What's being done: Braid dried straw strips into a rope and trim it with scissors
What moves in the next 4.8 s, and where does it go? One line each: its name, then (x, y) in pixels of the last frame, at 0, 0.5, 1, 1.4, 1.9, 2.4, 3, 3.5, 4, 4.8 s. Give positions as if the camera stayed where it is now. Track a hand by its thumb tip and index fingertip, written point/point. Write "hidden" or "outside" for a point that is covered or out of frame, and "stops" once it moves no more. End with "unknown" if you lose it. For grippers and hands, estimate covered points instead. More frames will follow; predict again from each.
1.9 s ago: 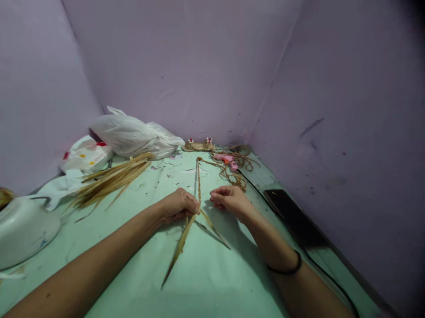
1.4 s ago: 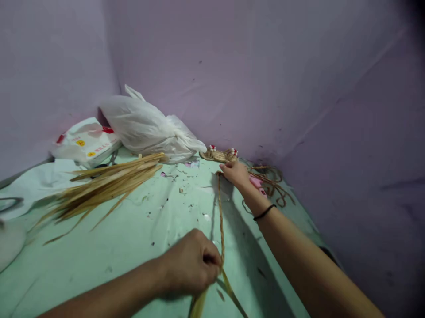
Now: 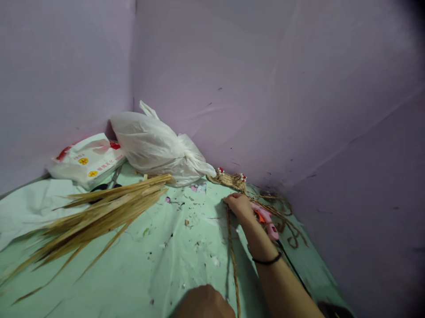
braided straw rope: (231, 243) (230, 244) (248, 258) (235, 260) (251, 272) (248, 268) (246, 275) (253, 283) (244, 273) (251, 280)

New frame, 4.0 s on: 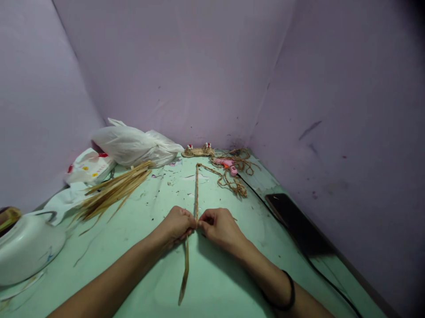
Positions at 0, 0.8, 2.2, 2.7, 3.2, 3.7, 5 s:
right hand: (201, 224)/(199, 227) (203, 210)/(202, 218) (197, 228)/(196, 229) (199, 237)/(198, 243) (201, 216)/(203, 223) (199, 226)/(200, 227) (197, 231)/(196, 229)

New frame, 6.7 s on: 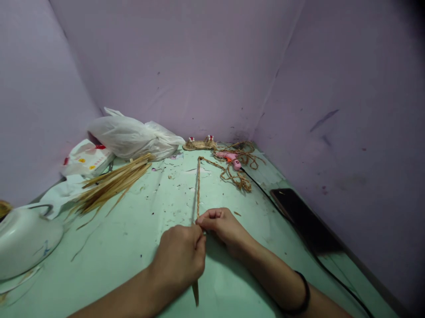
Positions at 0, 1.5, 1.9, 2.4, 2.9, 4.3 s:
braided straw rope: (199, 185) (200, 186) (198, 184) (191, 172) (193, 146) (206, 147)
left hand: (201, 238)/(199, 250) (198, 230)/(199, 234) (200, 221)/(198, 226) (181, 215)/(181, 220) (158, 140)/(159, 147) (190, 155)/(187, 159)
right hand: (199, 225)/(199, 226) (198, 241)/(196, 245) (207, 208)/(201, 202) (189, 212)/(179, 215) (190, 158)/(190, 164) (188, 162)/(190, 166)

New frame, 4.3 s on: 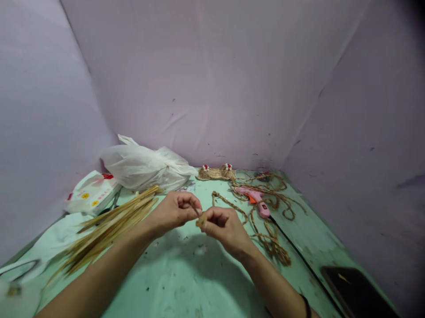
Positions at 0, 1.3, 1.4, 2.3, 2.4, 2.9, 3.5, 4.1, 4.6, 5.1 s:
left hand: (202, 213)/(197, 214) (205, 204)/(207, 198) (208, 206)/(208, 203) (210, 216)/(207, 218) (209, 216)/(205, 217) (206, 218)/(203, 221) (208, 214)/(205, 218) (207, 208)/(201, 209) (209, 209)/(201, 206) (205, 205)/(201, 210)
right hand: (199, 225)/(201, 230) (212, 208)/(217, 209) (212, 208)/(217, 209) (211, 206)/(215, 205) (210, 206)/(214, 206) (210, 211)/(211, 208) (209, 207)/(212, 206) (207, 210)/(209, 208) stops

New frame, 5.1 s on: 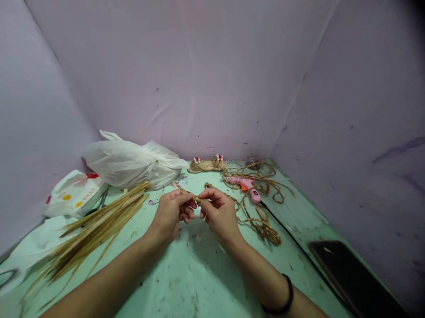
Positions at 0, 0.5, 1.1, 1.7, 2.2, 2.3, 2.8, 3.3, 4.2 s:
left hand: (195, 195)/(191, 201) (183, 197)/(191, 197) (185, 203)/(193, 208) (173, 189)/(176, 194) (185, 197)/(189, 198) (185, 196)/(189, 200) (182, 192)/(183, 201) (172, 187)/(172, 194) (165, 187)/(165, 195)
right hand: (198, 198)/(200, 200) (197, 203)/(199, 208) (196, 206)/(197, 211) (195, 205)/(198, 203) (195, 201)/(195, 199) (195, 200)/(195, 198) (193, 203)/(198, 200) (192, 202)/(194, 203) (191, 201)/(187, 208)

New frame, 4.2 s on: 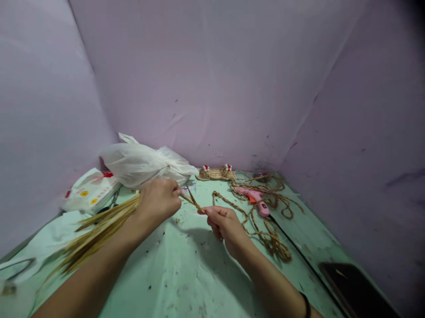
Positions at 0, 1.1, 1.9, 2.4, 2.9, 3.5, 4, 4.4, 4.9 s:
braided straw rope: (225, 200) (222, 216) (221, 214) (211, 211) (211, 214) (213, 218) (208, 214) (214, 217) (220, 230)
left hand: (179, 192)/(178, 199) (187, 208)/(184, 221) (182, 211)/(177, 220) (165, 195)/(166, 194) (201, 248)/(207, 243) (201, 248)/(208, 240) (202, 247)/(209, 240) (203, 247)/(209, 239) (203, 243)/(206, 242)
right hand: (205, 208)/(199, 214) (208, 225)/(210, 229) (191, 230)/(191, 242) (211, 223)/(205, 223) (212, 184)/(218, 192) (212, 195)/(217, 203) unknown

